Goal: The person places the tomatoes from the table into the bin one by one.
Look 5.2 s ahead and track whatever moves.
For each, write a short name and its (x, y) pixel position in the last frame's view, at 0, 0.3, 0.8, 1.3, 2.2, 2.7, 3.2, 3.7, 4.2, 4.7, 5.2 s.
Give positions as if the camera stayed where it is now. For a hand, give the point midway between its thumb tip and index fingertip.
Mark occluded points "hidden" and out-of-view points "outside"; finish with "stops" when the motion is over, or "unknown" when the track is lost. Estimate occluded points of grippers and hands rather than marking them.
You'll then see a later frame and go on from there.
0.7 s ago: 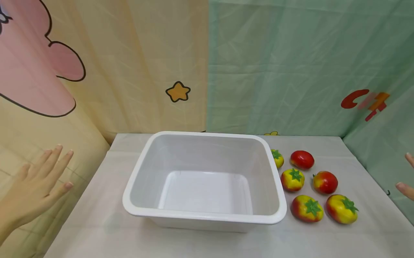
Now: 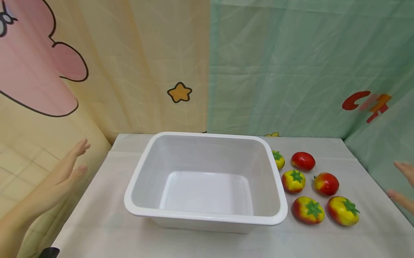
yellow-red tomato: (343, 211) (343, 211) (343, 211) (343, 211) (342, 209) (343, 209) (344, 195) (335, 175) (309, 150) (276, 139) (245, 136)
left hand: (81, 154) (102, 151) (133, 153) (141, 153) (144, 148) stops

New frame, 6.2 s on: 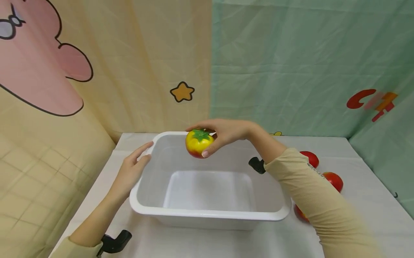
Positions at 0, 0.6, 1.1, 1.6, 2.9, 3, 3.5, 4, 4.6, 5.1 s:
yellow-red tomato: (200, 143) (172, 195) stops
yellow-red tomato: (301, 214) (301, 214) (301, 214) (301, 214) (301, 214) (301, 214) (309, 205) (309, 205) (315, 195) (314, 179)
right hand: (192, 142) (200, 133) (246, 131) (282, 149) (317, 195) (317, 198) (310, 206) (310, 207) (316, 194) (317, 178)

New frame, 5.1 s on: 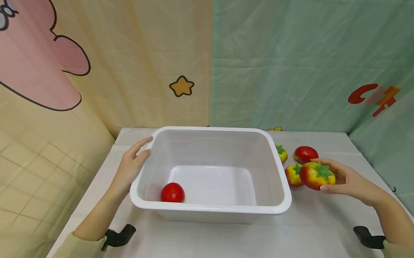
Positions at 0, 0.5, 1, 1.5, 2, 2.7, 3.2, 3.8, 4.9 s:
yellow-red tomato: (317, 176) (306, 156) (297, 140) (279, 129) (252, 126) (217, 127) (199, 133) (186, 139) (180, 175)
right hand: (317, 174) (307, 154) (298, 138) (278, 128) (250, 124) (213, 126) (195, 132) (181, 139) (206, 122)

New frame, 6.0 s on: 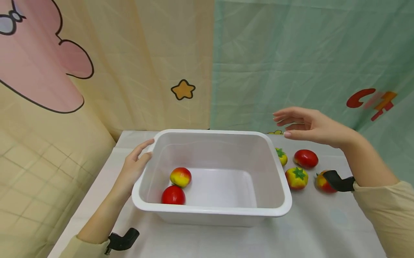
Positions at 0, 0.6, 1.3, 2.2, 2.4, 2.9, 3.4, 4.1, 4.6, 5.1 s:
mostly red tomato with yellow patch: (325, 183) (325, 183) (325, 183) (325, 183) (325, 183) (325, 183) (325, 183) (327, 179) (325, 177) (325, 174)
right hand: (280, 126) (304, 136) (325, 148) (334, 171) (337, 174) (339, 174) unknown

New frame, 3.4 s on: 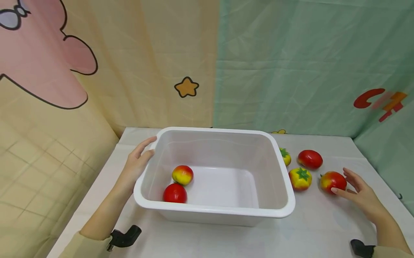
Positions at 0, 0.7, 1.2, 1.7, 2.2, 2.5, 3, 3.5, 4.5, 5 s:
mostly red tomato with yellow patch: (333, 183) (332, 182) (329, 180) (330, 176) (330, 172) (331, 169) (330, 159) (321, 146) (263, 132) (230, 143)

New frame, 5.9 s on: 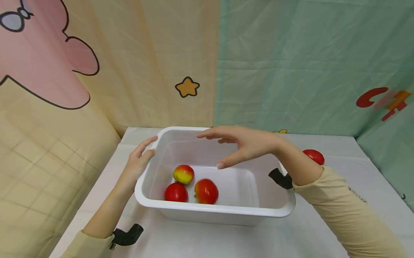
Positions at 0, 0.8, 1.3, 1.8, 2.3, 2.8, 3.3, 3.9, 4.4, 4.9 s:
yellow-red tomato: (300, 179) (300, 179) (300, 179) (300, 179) (300, 179) (301, 178) (301, 178) (303, 173) (306, 163) (305, 150)
right hand: (207, 151) (306, 140) (321, 149) (318, 163) (311, 173) (303, 175) (302, 176) (304, 170) (308, 161) (310, 146)

